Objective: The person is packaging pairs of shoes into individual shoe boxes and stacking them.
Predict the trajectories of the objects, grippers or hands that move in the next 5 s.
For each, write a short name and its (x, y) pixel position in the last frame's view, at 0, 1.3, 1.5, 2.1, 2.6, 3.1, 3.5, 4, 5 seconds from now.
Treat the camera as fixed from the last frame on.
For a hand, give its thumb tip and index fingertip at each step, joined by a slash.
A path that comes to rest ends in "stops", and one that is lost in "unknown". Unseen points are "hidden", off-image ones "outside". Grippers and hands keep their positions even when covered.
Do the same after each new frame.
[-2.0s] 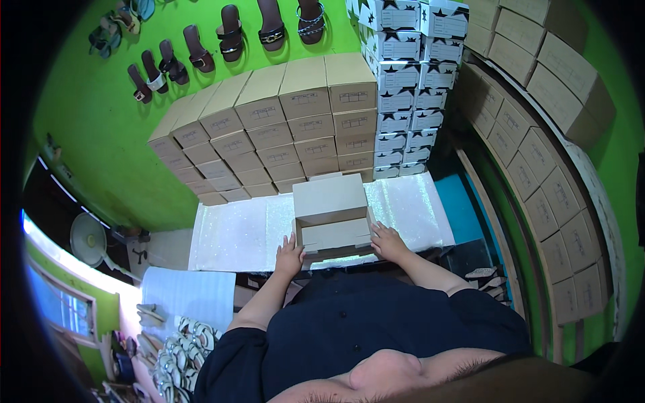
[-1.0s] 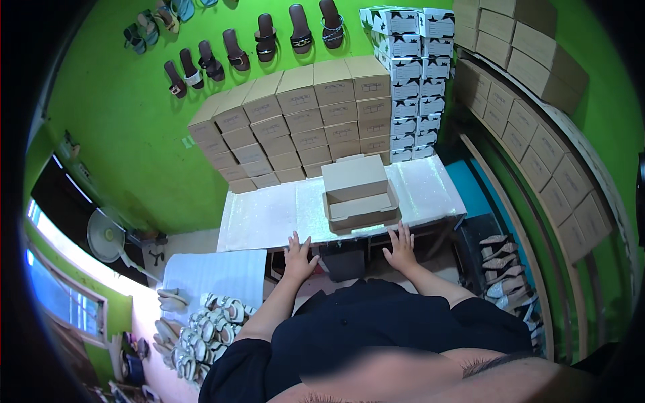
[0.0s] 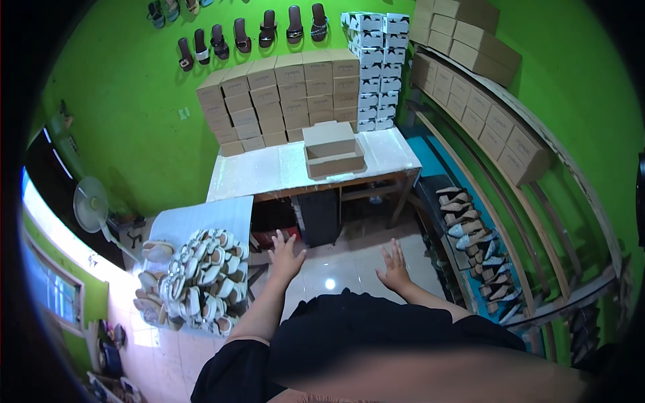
pair of silver flat shoes: hidden (156, 281) (156, 281) (156, 281) (156, 281) (162, 280) (161, 280) (152, 275) (131, 274)
left hand: (305, 253)/(293, 235) (157, 331)/(151, 321) (159, 328)/(154, 320) (147, 317)/(141, 308) (155, 317)/(145, 295) (153, 316)/(146, 296) (154, 316)/(149, 296) (147, 301)/(145, 290) (146, 299)/(150, 295)
right hand: (377, 270)/(381, 246) (254, 317)/(248, 298) (243, 295)/(238, 274) (155, 299)/(145, 283) (157, 306)/(152, 290) (172, 292)/(177, 282) (172, 284)/(177, 280) (160, 273)/(165, 271) (152, 271)/(150, 270)

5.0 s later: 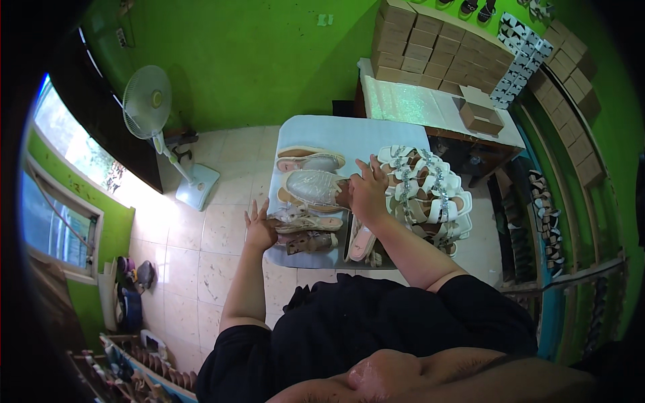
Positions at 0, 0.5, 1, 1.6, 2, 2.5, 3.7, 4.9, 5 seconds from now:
beige flat shoe with bow: (305, 220) (301, 228) (304, 230) (287, 231) (284, 233) (356, 217) (528, 160) (504, 106) (502, 103)
beige flat shoe with bow: (309, 242) (309, 242) (309, 242) (309, 242) (307, 245) (473, 170) (548, 233) (519, 144) (509, 133)
left hand: (274, 231)/(281, 224) (276, 246)/(278, 237) (294, 261)/(279, 240) (290, 254)/(289, 254) (282, 252)/(281, 253) (315, 225)/(309, 223) (511, 152)/(508, 151) (488, 106)/(486, 103) (486, 106)/(485, 103)
right hand: (352, 187)/(353, 185) (345, 185)/(347, 183) (313, 193)/(325, 180) (299, 227)/(300, 211) (296, 217)/(294, 215) (484, 172)/(491, 171) (553, 229)/(553, 230) (519, 140)/(519, 140) (509, 132)/(509, 131)

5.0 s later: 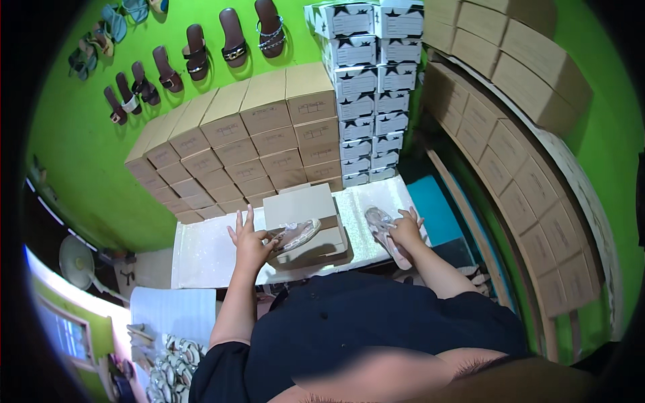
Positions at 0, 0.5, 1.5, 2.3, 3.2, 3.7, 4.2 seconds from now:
beige flat shoe with bow: (293, 238) (304, 207) (285, 217) (289, 211) stops
beige flat shoe with bow: (387, 237) (375, 215) (375, 215) (368, 217) (375, 213) (301, 234) (295, 245)
left hand: (276, 245)/(271, 241) (295, 241)/(290, 237) (279, 244)/(268, 231) (273, 241)/(260, 230) (267, 237)/(260, 229) (270, 246)/(268, 246) (280, 254)/(271, 252)
right hand: (390, 231)/(393, 228) (345, 232)/(338, 211) (334, 235)/(332, 232) (371, 211)/(376, 204) (388, 226)/(395, 226) (334, 236)/(334, 228) (326, 248)/(325, 241)

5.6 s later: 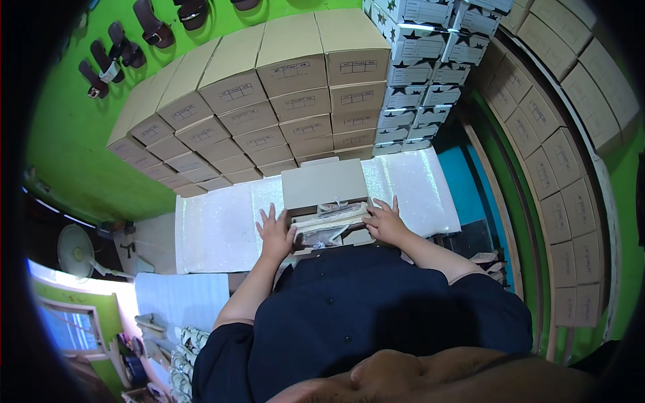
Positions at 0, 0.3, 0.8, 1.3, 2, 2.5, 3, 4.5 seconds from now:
left hand: (297, 230)/(289, 216) (295, 235)/(280, 214) (301, 257)/(289, 219) (302, 243)/(289, 217) (302, 241)/(289, 215) (302, 241)/(288, 216) (302, 241)/(288, 216) (323, 241)/(322, 215)
right hand: (369, 227)/(365, 222) (369, 226)/(365, 216) (368, 247)/(369, 204) (365, 228)/(362, 196) (370, 172)/(364, 177) (369, 188)/(361, 183) (368, 192)/(365, 181) (366, 206)/(366, 189)

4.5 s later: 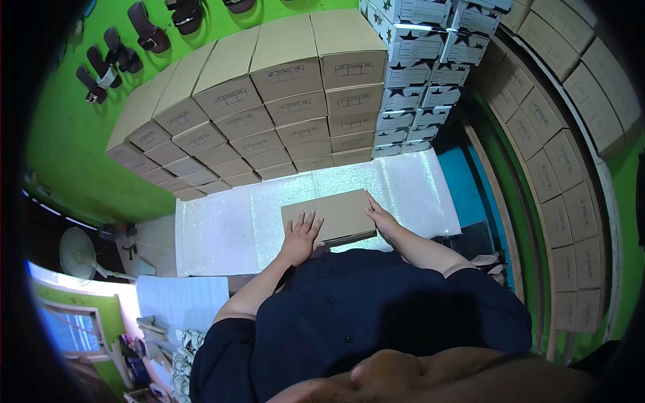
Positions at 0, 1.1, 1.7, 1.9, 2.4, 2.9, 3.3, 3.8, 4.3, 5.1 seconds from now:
brown cardboard shoe box: (330, 218) (290, 218) (264, 214) (271, 219) (354, 241) (512, 307) (539, 386) (568, 374) (572, 332) (572, 332)
left hand: (322, 245)/(321, 219) (265, 232)/(261, 218) (271, 244)/(239, 212) (271, 247)/(247, 213) (324, 259)/(328, 219) (460, 312)/(505, 285) (499, 301)/(529, 295) (499, 290)/(518, 285) (482, 280)/(500, 270) (483, 287)/(500, 279)
right hand: (365, 209)/(365, 192) (320, 249)/(295, 209) (280, 236)/(258, 202) (292, 235)/(267, 204) (381, 258)/(386, 212) (503, 337)/(543, 316) outside/(562, 391) (542, 397)/(570, 395) (542, 353)/(567, 352) (548, 349)/(567, 351)

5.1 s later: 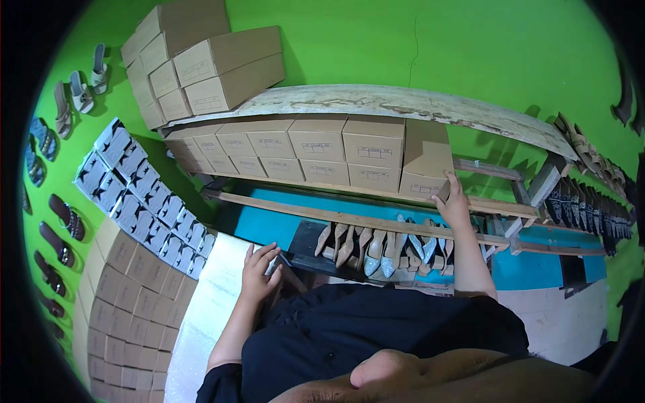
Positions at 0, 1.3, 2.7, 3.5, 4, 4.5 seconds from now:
brown cardboard shoe box: hidden hidden hidden (182, 390) (197, 340) (200, 338)
left hand: (279, 268)/(278, 250) (166, 351)/(154, 341) unknown
right hand: (435, 199)/(448, 172) (203, 290)/(182, 280) (189, 329)/(168, 320) (212, 329)/(189, 325) (228, 331)/(209, 329) (221, 325)/(208, 325)

